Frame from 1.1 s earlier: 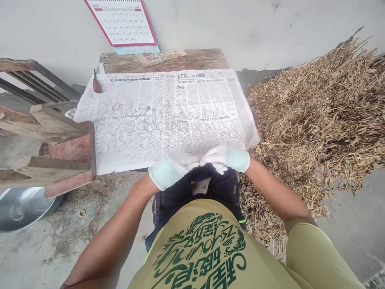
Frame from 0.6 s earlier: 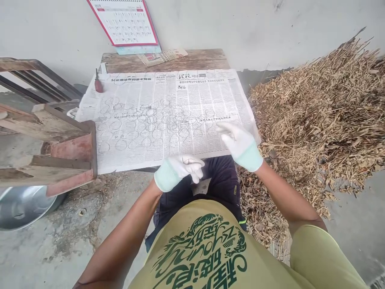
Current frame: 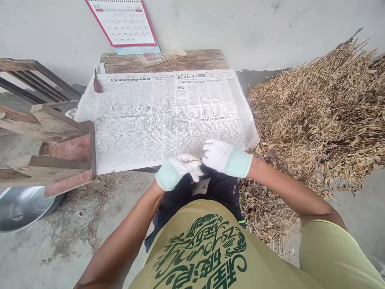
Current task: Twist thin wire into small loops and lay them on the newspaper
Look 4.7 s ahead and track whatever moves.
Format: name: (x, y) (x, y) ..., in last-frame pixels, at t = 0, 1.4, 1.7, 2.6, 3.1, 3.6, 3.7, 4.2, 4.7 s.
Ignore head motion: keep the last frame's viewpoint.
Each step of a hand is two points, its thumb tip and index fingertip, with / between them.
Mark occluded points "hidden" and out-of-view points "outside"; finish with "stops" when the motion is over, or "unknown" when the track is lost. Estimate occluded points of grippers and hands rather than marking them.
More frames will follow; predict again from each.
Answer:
thin metal wire piece: (200, 158) (191, 158) (191, 157) (185, 157) (186, 155) (181, 156) (181, 158) (186, 155) (185, 156)
left hand: (202, 162)/(201, 165) (181, 160)/(183, 165) (180, 156)/(183, 160) (182, 156)/(186, 161) (167, 152)/(172, 157) (178, 155)/(182, 165) (178, 157)/(181, 168) (175, 154)/(181, 156) (178, 155)/(181, 162)
right hand: (206, 159)/(211, 164) (201, 152)/(205, 156) (198, 155)/(206, 153) (189, 155)/(196, 158) (198, 150)/(212, 152) (192, 154)/(186, 155) (193, 156)/(187, 159) (197, 150)/(189, 151) (198, 151)/(191, 151)

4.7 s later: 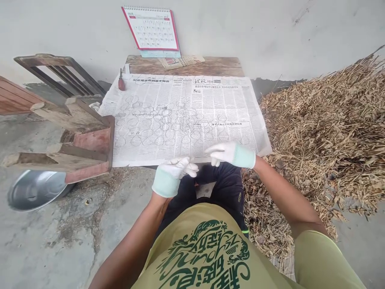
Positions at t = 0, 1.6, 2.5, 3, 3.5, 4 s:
thin metal wire piece: (197, 158) (199, 157) (198, 162) (200, 165) (202, 172) (206, 179)
right hand: (210, 155)/(202, 154) (207, 156)/(208, 162) (205, 159)/(208, 163) (206, 163)/(206, 167) (200, 156)/(198, 157) unknown

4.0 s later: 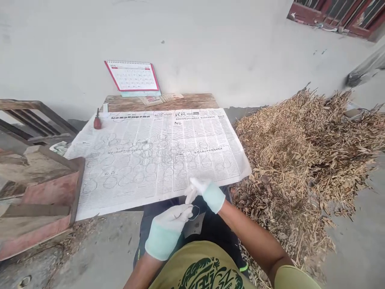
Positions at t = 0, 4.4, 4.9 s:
thin metal wire piece: (193, 212) (204, 169) (209, 179)
left hand: (191, 208)/(192, 208) (186, 175)/(187, 173) (210, 180)/(210, 175)

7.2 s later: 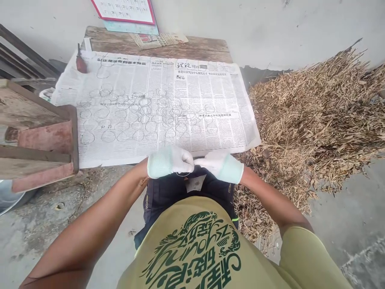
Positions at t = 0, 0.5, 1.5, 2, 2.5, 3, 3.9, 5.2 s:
thin metal wire piece: (188, 169) (195, 181) (201, 167) (204, 161) (199, 164) (196, 166) (190, 169) (195, 173)
left hand: (190, 170)/(188, 174) (184, 184)/(182, 190) (195, 166)/(196, 169) (196, 163)/(195, 165) (189, 168)/(188, 170) (185, 171)/(184, 172) (188, 167)/(187, 170) (188, 166)/(191, 169)
right hand: (203, 165)/(196, 171) (210, 183)/(210, 192) (209, 172)/(206, 177) (209, 164)/(210, 154) (209, 161)/(213, 160) (209, 164)/(210, 161) (191, 169)/(197, 169) (198, 168)/(210, 165)

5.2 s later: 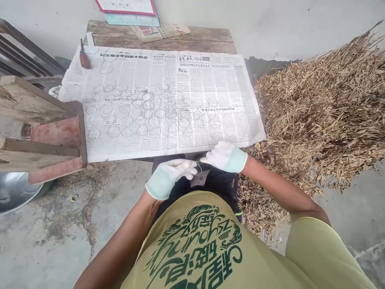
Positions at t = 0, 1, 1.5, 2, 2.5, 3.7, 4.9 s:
thin metal wire piece: (199, 167) (199, 159) (197, 160) (195, 163) (198, 164) (200, 177) (200, 178)
left hand: (191, 160)/(195, 164) (194, 164)/(197, 170) (192, 165)/(189, 184) (191, 163)/(193, 165) (201, 168)/(202, 174) (197, 171)/(198, 182) (198, 172)/(197, 182)
right hand: (202, 162)/(214, 160) (203, 165)/(200, 166) (202, 167)/(201, 169) (204, 166)/(199, 166) (203, 167)/(200, 169) (200, 165)/(196, 160) (196, 161)/(194, 156)

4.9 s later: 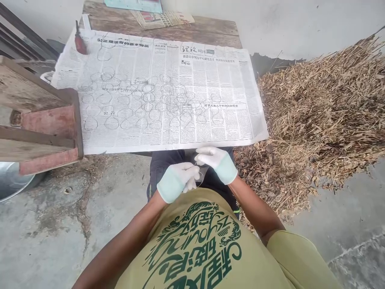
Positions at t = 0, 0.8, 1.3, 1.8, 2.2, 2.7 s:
thin metal wire piece: (200, 174) (201, 176) (202, 176) (194, 159) (195, 157) (193, 156)
right hand: (198, 157)/(195, 152) (200, 151)/(198, 162) (205, 146)/(197, 155) (201, 160)/(202, 170) (200, 159)/(203, 170) (198, 157)/(201, 169)

